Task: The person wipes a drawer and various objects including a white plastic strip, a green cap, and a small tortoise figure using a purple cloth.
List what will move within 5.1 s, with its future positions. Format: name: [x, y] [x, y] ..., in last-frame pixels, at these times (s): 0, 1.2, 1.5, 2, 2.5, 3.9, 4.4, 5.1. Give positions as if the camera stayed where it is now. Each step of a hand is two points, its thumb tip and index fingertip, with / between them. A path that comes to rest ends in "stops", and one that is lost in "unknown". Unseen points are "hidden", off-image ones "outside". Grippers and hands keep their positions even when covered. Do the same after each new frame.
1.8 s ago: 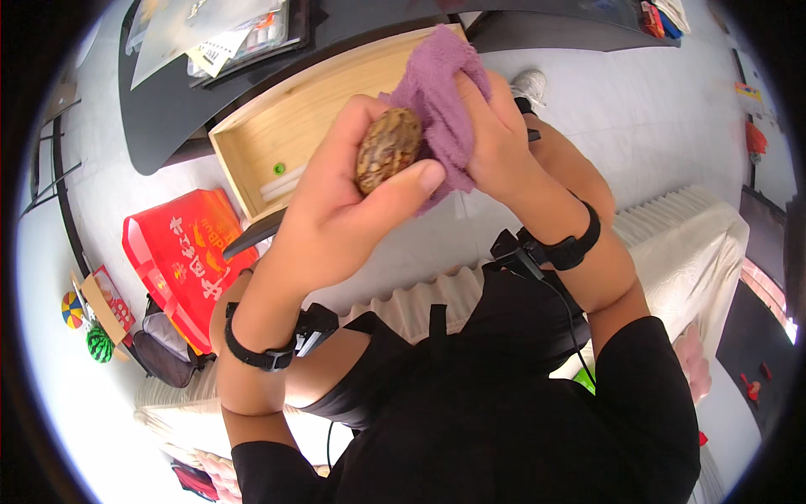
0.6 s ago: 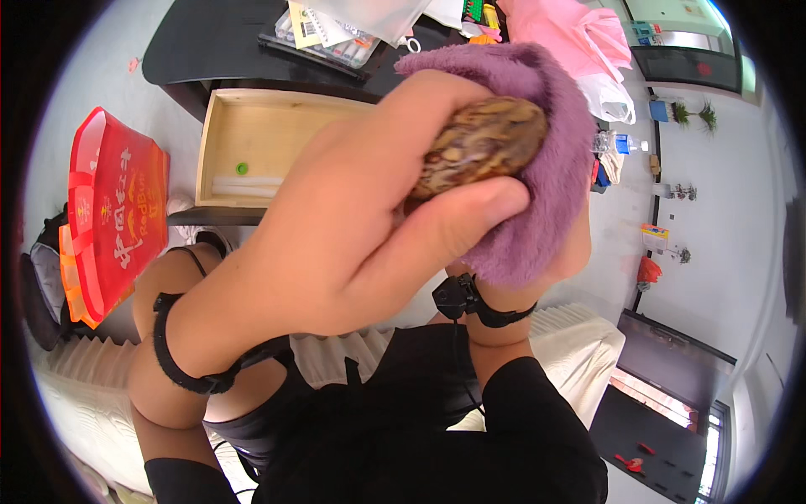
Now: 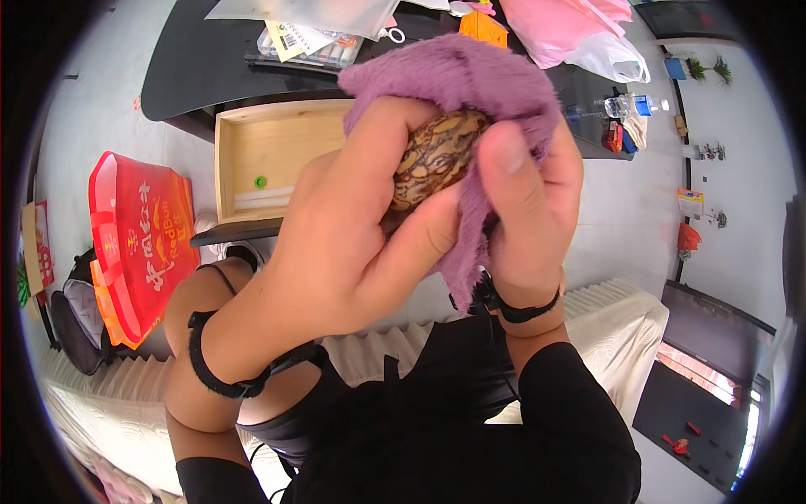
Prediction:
small brown tortoise figure: [437, 156] [456, 179] [443, 153] [431, 142] [417, 129] [349, 162] [375, 175] [414, 195]
purple cloth: [466, 101] [460, 119] [459, 104] [479, 118] [497, 123] [399, 342] [494, 270] [459, 282]
left hand: [444, 195]/[447, 108] [430, 214]/[446, 116] [422, 194]/[434, 111] [433, 174]/[440, 109] [447, 160]/[443, 105] [353, 166]/[354, 160] [358, 186]/[362, 176] [403, 146]/[420, 132]
right hand: [497, 156]/[468, 74] [511, 189]/[480, 104] [489, 152]/[463, 94] [500, 114]/[458, 90] [535, 123]/[478, 73] [350, 379]/[379, 365] [502, 229]/[447, 270] [454, 260]/[402, 297]

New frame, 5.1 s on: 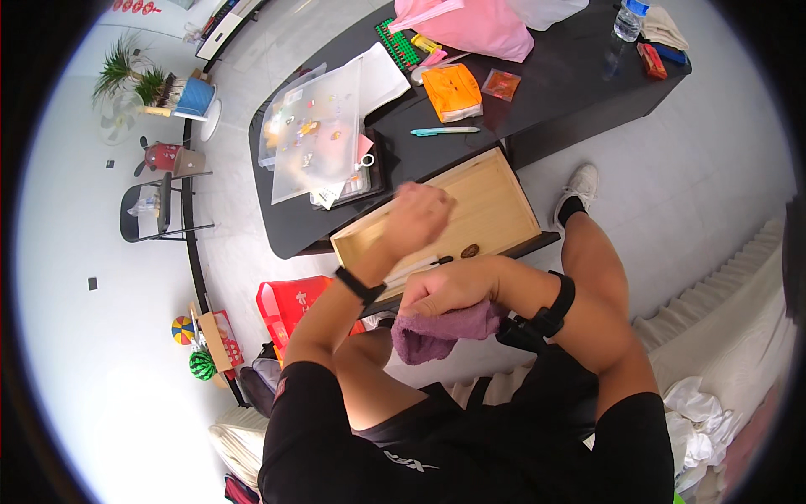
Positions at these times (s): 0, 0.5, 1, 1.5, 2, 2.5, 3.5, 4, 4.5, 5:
purple cloth: [441, 329] [436, 325] [458, 398] [366, 470] [355, 384] [349, 421] [345, 422] [374, 380] [374, 454] [386, 408]
translucent cartoon zip folder: [315, 132] [303, 119] [307, 329] [386, 378] [398, 392] [394, 391] [383, 404] [375, 400] [360, 390] [325, 392]
left hand: [444, 217]/[448, 200] [266, 185]/[266, 173] [261, 409]/[266, 405] [330, 404]/[336, 398] [332, 404]/[337, 398] [319, 423]/[326, 395] [312, 427]/[320, 411] [312, 424]/[312, 395] [301, 428]/[299, 404] [270, 448]/[256, 422]
right hand: [398, 319]/[407, 344] [400, 319]/[382, 304] [463, 397]/[436, 362] [379, 475]/[350, 471] [379, 379]/[358, 376] [371, 443]/[351, 434] [361, 448]/[346, 444] [377, 401]/[371, 378] [397, 481]/[376, 468] [389, 410]/[380, 417]

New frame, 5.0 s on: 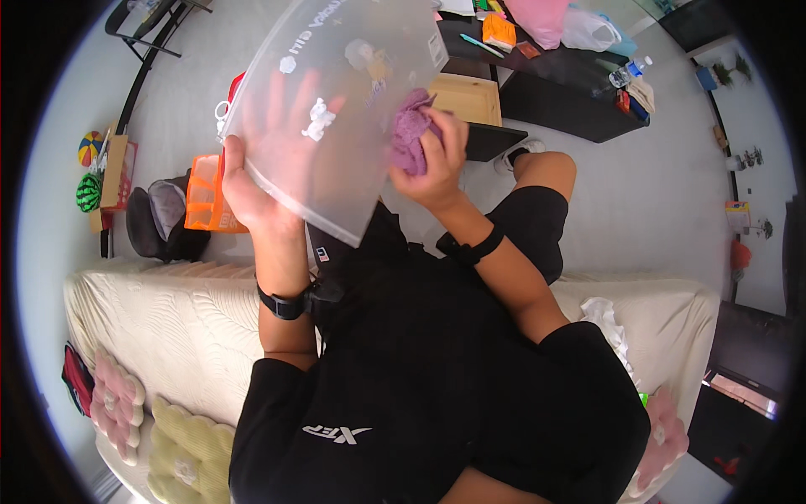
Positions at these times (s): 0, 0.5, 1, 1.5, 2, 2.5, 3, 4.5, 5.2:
purple cloth: [411, 130] [408, 147] [440, 149] [329, 177] [375, 137] [457, 132] [529, 110] [511, 107] [518, 105]
translucent cartoon zip folder: [334, 107] [303, 145] [381, 71] [393, 152] [348, 173] [363, 115] [476, 100] [394, 149] [381, 145]
left hand: [223, 129]/[255, 75] [202, 174]/[243, 114] [323, 156]/[325, 123] [346, 215]/[351, 185] [354, 219]/[352, 180] [389, 153]/[409, 113] [439, 70]/[460, 59] [423, 149]/[416, 143] [442, 137]/[441, 120]
right hand: [391, 153]/[414, 124] [405, 154]/[418, 139] [462, 96]/[463, 81] [349, 202]/[331, 179] [372, 154]/[376, 136] [460, 118]/[452, 107] [530, 87]/[547, 83] [515, 79]/[527, 75] [524, 79]/[534, 77]

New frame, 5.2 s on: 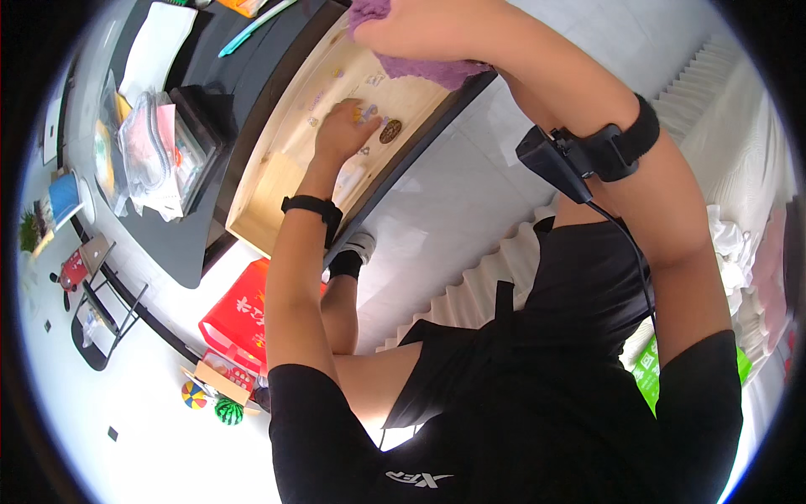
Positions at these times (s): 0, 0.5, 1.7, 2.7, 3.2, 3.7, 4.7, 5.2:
small brown tortoise figure: [390, 131] [355, 109] [348, 104] [343, 116] stops
purple cloth: [422, 63] [422, 72] [417, 72] [338, 85] [302, 122] [234, 137] [248, 207] [179, 289]
left hand: [380, 126]/[356, 102] [365, 115]/[359, 101] [353, 113]/[339, 95] [446, 345]/[409, 311] [301, 157]/[265, 148] [286, 184]/[235, 186] [266, 207]/[213, 179] [187, 261]/[143, 258]
right hand: [371, 16]/outside [365, 21]/[379, 0] [371, 26]/outside [307, 71]/[311, 36] [290, 65]/[278, 82] [247, 47]/[216, 93] [284, 53]/[274, 73] [190, 151]/[169, 144]

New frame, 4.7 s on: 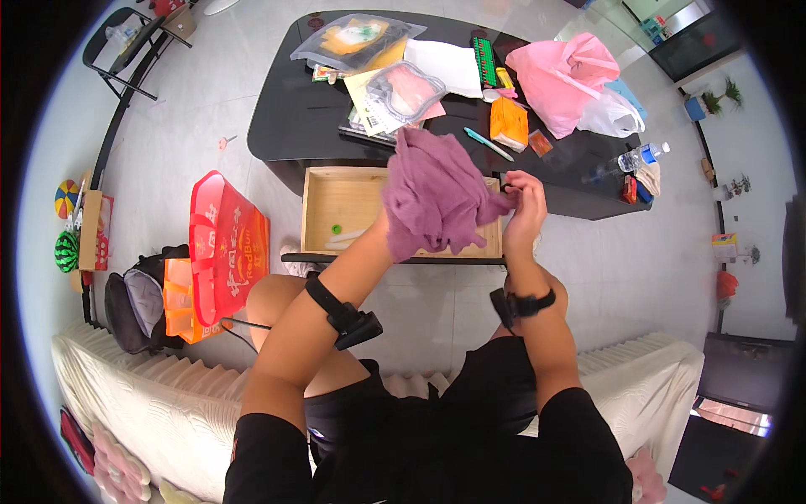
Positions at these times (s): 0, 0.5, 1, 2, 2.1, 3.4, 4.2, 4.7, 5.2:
purple cloth: [435, 192] [371, 152] [325, 182] [431, 422] [431, 429] [450, 443] [429, 460] [422, 455] [417, 453]
grey cable in clear plastic bag: [405, 92] [415, 79] [459, 117] [496, 400] [496, 405] [490, 411] [458, 442] [456, 428] [451, 411]
left hand: [464, 206]/[463, 169] [428, 165]/[417, 126] [342, 152]/[362, 129] [461, 423]/[485, 402] [459, 429]/[484, 416] [479, 461]/[483, 442] [438, 480]/[456, 463] [437, 470]/[453, 453] [448, 465]/[454, 454]
right hand: [528, 186]/[512, 182] [412, 129]/[415, 111] [505, 112]/[513, 116] [566, 414]/[587, 403] [563, 422]/[587, 413] [505, 447]/[520, 455] [470, 493]/[484, 473] [473, 488]/[475, 466] [464, 468]/[476, 455]

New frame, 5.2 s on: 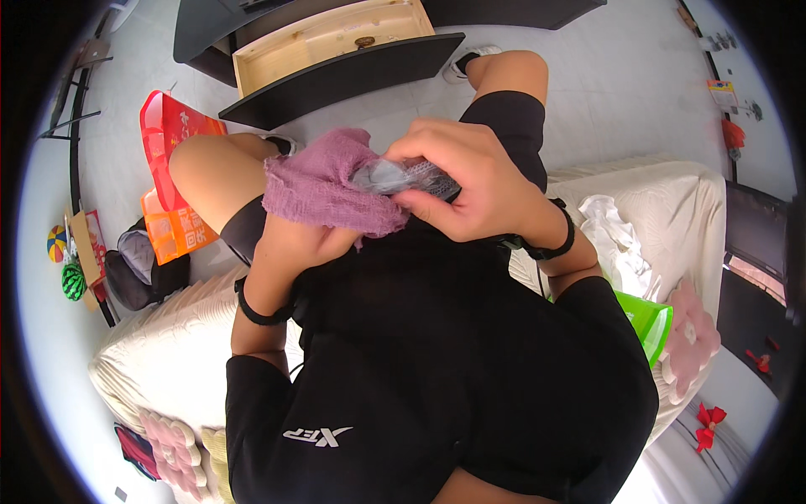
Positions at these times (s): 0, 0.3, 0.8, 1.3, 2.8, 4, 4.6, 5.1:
purple cloth: [325, 184] [340, 162] [323, 128] [350, 124] [292, 99] [228, 41] [280, 42] [281, 38]
grey cable in clear plastic bag: [405, 178] [426, 170] [412, 122] [422, 175] [390, 35] [300, 13] [300, 13] hidden
left hand: [382, 205]/[381, 181] [369, 156]/[374, 140] [339, 110]/[343, 93] [374, 128]/[387, 118] [361, 85]/[365, 71] [187, 45]/[219, 22] [299, 50]/[298, 32] [313, 35]/[306, 18]
right hand: [402, 200]/[401, 162] [404, 183]/[406, 148] [420, 133]/[406, 121] [402, 156]/[395, 138] [399, 115]/[402, 40] [394, 59]/[402, 59] [323, 7]/[322, 0] outside

